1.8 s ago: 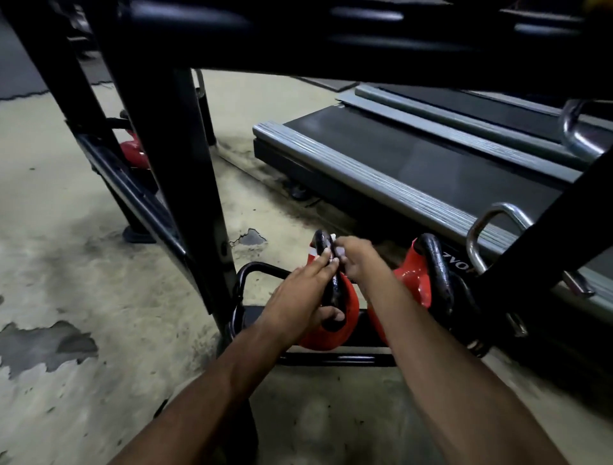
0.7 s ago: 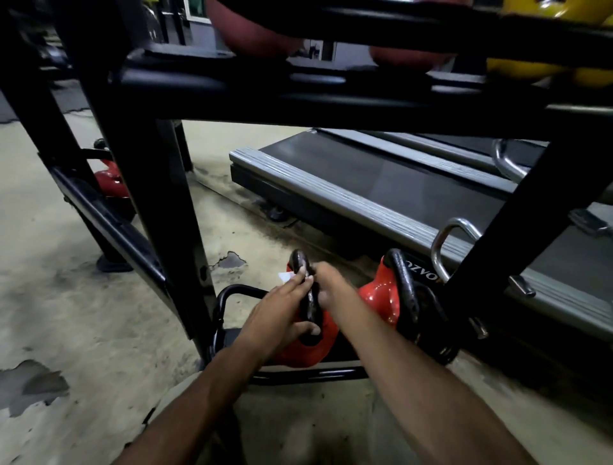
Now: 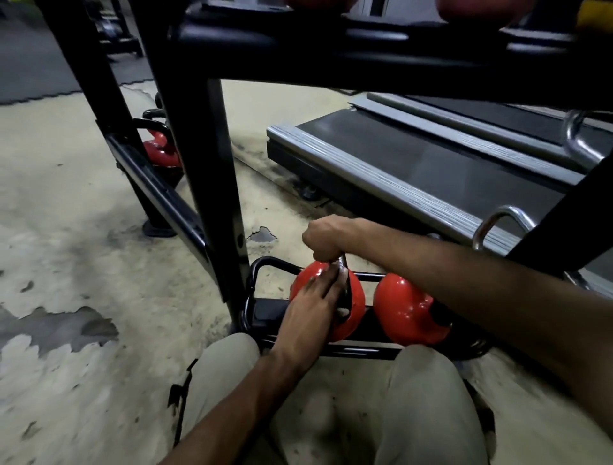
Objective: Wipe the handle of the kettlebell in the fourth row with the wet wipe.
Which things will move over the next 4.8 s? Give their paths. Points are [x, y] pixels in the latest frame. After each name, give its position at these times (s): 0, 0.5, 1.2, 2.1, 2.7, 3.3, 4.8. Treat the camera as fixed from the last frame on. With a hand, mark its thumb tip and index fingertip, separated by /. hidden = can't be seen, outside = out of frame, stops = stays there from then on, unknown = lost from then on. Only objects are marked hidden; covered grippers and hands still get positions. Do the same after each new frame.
white wet wipe: [332, 244] [321, 248] [320, 248] [346, 247] [334, 249] [337, 248] [329, 259]
left hand: [342, 311]/[344, 266] [341, 308]/[344, 263] [331, 331]/[343, 283] [335, 314]/[344, 273] [336, 339]/[341, 288] [341, 353]/[337, 297] [341, 360]/[328, 299]
right hand: [324, 246]/[325, 244] [336, 257]/[321, 253] [326, 243]/[327, 246] [346, 244]/[338, 251] [335, 243]/[333, 243] [342, 248]/[337, 251] [332, 263]/[328, 251]

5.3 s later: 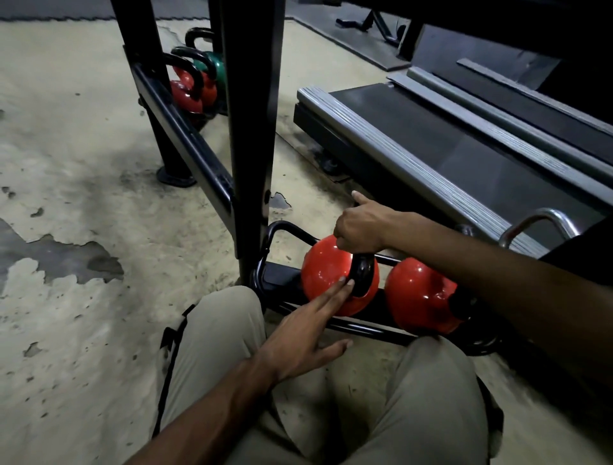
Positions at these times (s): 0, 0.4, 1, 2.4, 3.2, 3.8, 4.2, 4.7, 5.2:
white wet wipe: [357, 232] [359, 233] [346, 238] [344, 248] [351, 239] [381, 255] [353, 242] [365, 255] [378, 269]
left hand: [355, 339]/[353, 277] [353, 342]/[352, 279] [352, 345]/[345, 276] [337, 332]/[354, 285] [346, 340]/[349, 283] [349, 338]/[344, 278] [346, 328]/[341, 275] [342, 329]/[339, 278] [336, 335]/[338, 277]
right hand: [340, 237]/[354, 242] [360, 237]/[356, 233] [370, 242]/[351, 242] [368, 242]/[355, 248] [351, 260]/[349, 253] [382, 259]/[376, 269] [358, 266]/[356, 249] [340, 277]/[354, 271] [383, 269]/[366, 282]

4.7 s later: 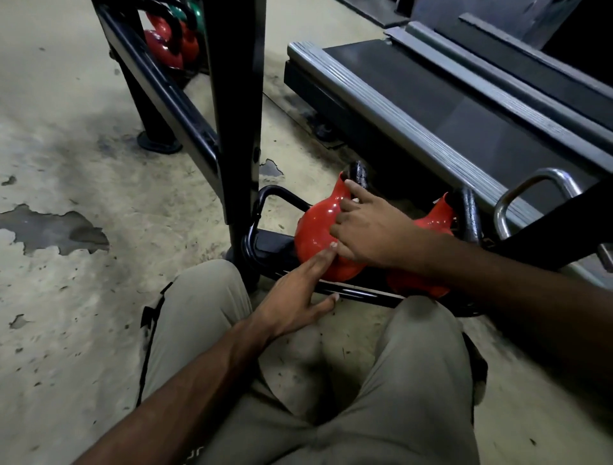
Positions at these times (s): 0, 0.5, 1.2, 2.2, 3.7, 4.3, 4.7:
white wet wipe: [362, 216] [376, 229] [360, 233] [351, 254] hidden [376, 209] [379, 221]
left hand: [338, 292]/[334, 241] [331, 299]/[333, 240] [328, 286]/[333, 238] [327, 284]/[331, 235] [335, 285]/[334, 238] [357, 277]/[354, 217] [355, 258]/[371, 214]
right hand: [335, 239]/[350, 234] [380, 230]/[363, 243] [364, 245]/[360, 239] [360, 253]/[356, 250] [335, 235]/[342, 234] [378, 211]/[368, 220] [378, 219]/[370, 222]

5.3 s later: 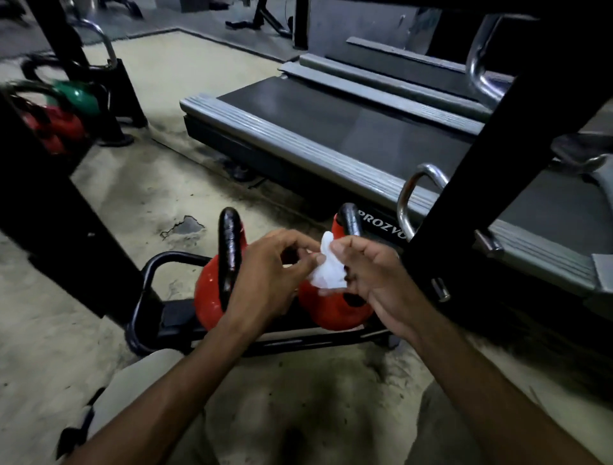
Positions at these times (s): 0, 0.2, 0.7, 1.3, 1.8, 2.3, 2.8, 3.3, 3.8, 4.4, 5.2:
white wet wipe: [329, 265] [362, 246] [353, 189] [333, 205] [332, 213] [357, 208] [357, 213] [357, 218] [360, 215] [335, 235] [362, 221]
left hand: [318, 258]/[320, 252] [350, 238]/[350, 240] [374, 302]/[365, 224] [359, 303]/[362, 230] [357, 303]/[360, 233] [360, 303]/[351, 236] stops
right hand: [329, 248]/[323, 254] [361, 245]/[364, 237] [352, 186]/[357, 190] [347, 199]/[345, 211] [339, 207]/[339, 214] [357, 200]/[354, 216] [330, 217]/[340, 226] [351, 204]/[357, 217] [359, 218]/[356, 223] [331, 222]/[341, 222] [359, 226]/[353, 221]

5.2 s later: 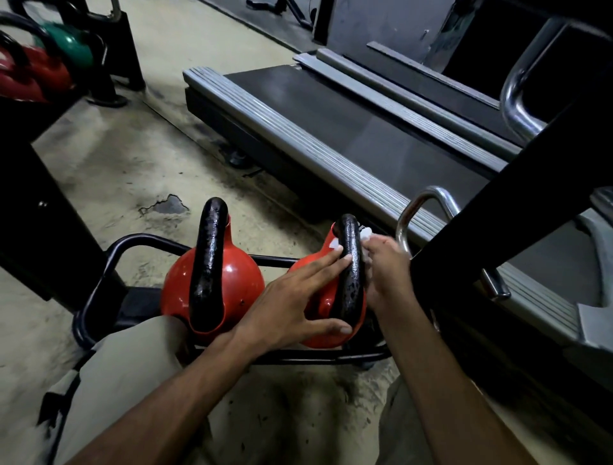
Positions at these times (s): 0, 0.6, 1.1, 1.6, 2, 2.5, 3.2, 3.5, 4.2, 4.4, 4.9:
white wet wipe: [363, 236] [328, 257] [334, 244] [335, 242] [337, 240] [329, 257] [335, 251] [364, 245] [347, 253] [341, 256] [335, 261]
left hand: [350, 327]/[349, 252] [347, 328]/[339, 258] [350, 327]/[343, 259] [349, 327]/[343, 258] [349, 328]/[343, 260] [348, 328]/[343, 261] [347, 328]/[341, 270] [345, 327]/[339, 271] [345, 324]/[337, 300] stops
right hand: [359, 241]/[353, 235] [331, 246]/[337, 253] [354, 248]/[335, 242] [347, 247]/[330, 241] [351, 248]/[334, 242] [338, 246]/[332, 251] [353, 259]/[336, 256] [365, 253]/[360, 251] [328, 256]/[338, 259] [355, 261]/[340, 248] [362, 257]/[339, 265]

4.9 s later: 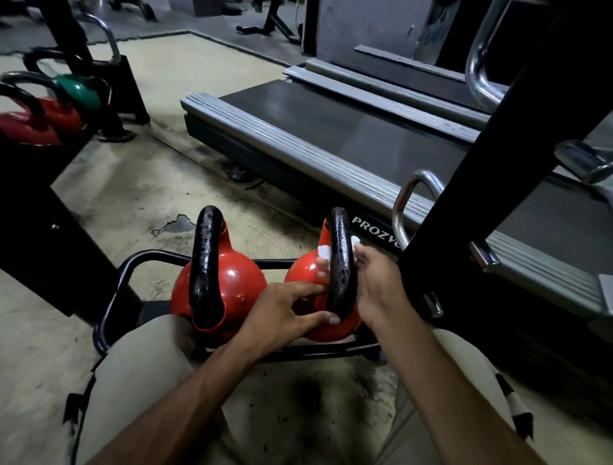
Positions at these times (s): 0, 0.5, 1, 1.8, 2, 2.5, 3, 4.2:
white wet wipe: [327, 251] [325, 264] [320, 289] [326, 275] [320, 253] [325, 262] [348, 271] [349, 271]
right hand: [353, 245]/[330, 255] [318, 281]/[323, 258] [319, 282]/[328, 281] [353, 270]/[338, 276] [350, 256]/[335, 253] [331, 278]/[324, 268] [350, 293]/[346, 266] [337, 315]/[351, 268]

